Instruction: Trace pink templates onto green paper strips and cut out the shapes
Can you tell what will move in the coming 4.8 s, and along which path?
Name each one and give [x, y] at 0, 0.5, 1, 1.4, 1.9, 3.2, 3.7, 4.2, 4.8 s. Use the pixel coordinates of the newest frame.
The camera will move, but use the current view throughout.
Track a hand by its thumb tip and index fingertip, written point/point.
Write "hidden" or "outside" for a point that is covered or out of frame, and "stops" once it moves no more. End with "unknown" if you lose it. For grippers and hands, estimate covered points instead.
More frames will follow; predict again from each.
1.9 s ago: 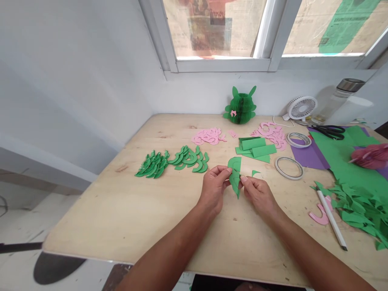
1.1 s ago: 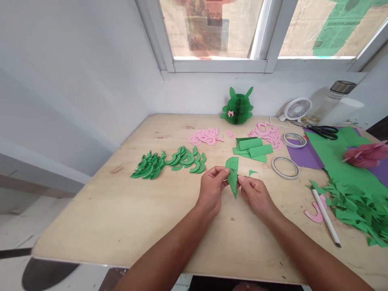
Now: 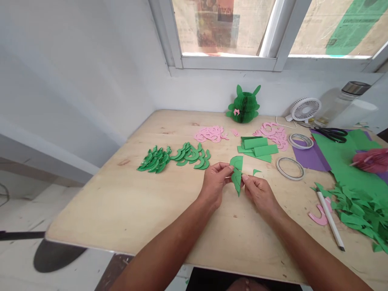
folded green paper piece: [237, 172] [237, 172] [237, 172] [237, 172] [237, 172] [237, 174] [244, 180] [243, 182] [244, 184]
small thread snips: [242, 177] [242, 177] [242, 177] [242, 176] [242, 176] [251, 170] [258, 171] stops
left hand: [237, 166]/[232, 171] [236, 167]/[232, 171] [236, 167]/[233, 171] [236, 167]/[232, 170] [237, 167]/[233, 170] [237, 168]/[231, 170] [246, 174]/[241, 176] [243, 173]/[240, 177] [245, 177]/[238, 179]
right hand: [242, 174]/[243, 191] [242, 173]/[246, 191] [242, 174]/[248, 191] [243, 174]/[247, 191] [242, 173]/[246, 191] [252, 168]/[245, 177] [247, 174]/[254, 182] [246, 176]/[250, 180] [246, 177]/[250, 180]

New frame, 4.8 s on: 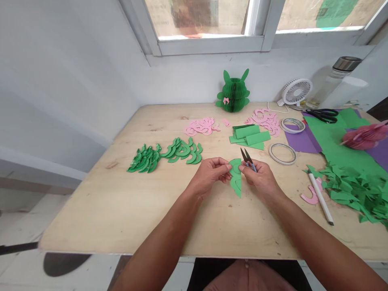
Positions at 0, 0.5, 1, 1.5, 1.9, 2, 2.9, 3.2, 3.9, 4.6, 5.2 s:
folded green paper piece: [236, 175] [239, 175] [243, 174] [236, 168] [229, 165] [229, 165] [233, 169] [231, 168] stops
small thread snips: [249, 161] [249, 159] [250, 159] [245, 160] [242, 178] [243, 179] [239, 175] [237, 174] [238, 173] hidden hidden
left hand: [236, 167]/[230, 170] [236, 166]/[234, 170] [239, 167]/[235, 170] [231, 160]/[227, 163] [223, 156]/[220, 158] [223, 157]/[220, 159] [228, 160]/[226, 164] [228, 158]/[225, 161] stops
right hand: [238, 167]/[243, 170] [238, 169]/[248, 173] [238, 166]/[240, 165] [240, 163]/[239, 171] [239, 167]/[232, 185] [238, 167]/[232, 186] [236, 169]/[245, 188] [235, 168]/[244, 187] [234, 166]/[244, 184] [234, 166]/[242, 183] [233, 166]/[240, 182]

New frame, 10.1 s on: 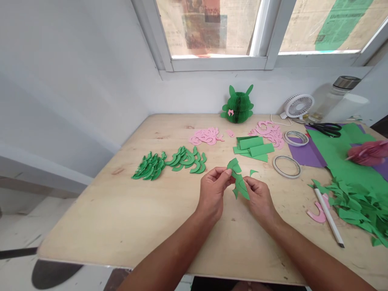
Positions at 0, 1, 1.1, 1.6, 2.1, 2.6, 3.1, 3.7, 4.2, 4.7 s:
folded green paper piece: [238, 179] [239, 179] [239, 179] [236, 177] [241, 187] [240, 190] [239, 191] [237, 189] [233, 189] [228, 187]
small thread snips: hidden hidden hidden [254, 167] [257, 172] [256, 172] [255, 172] [255, 173] [253, 173] [240, 177]
left hand: [234, 170]/[231, 174] [235, 171]/[232, 174] [234, 171]/[231, 174] [232, 169]/[227, 173] [242, 178]/[236, 180] [244, 182]/[239, 183] [243, 179]/[239, 183] [245, 180]/[238, 184] [244, 179]/[237, 182] [238, 181]/[233, 182]
right hand: [237, 180]/[239, 193] [237, 181]/[239, 193] [237, 181]/[239, 194] [248, 172]/[244, 177] [245, 176]/[246, 181] [245, 176]/[245, 180] [243, 178]/[246, 183] [243, 176]/[245, 181] [241, 177]/[243, 182] [242, 177]/[240, 193]

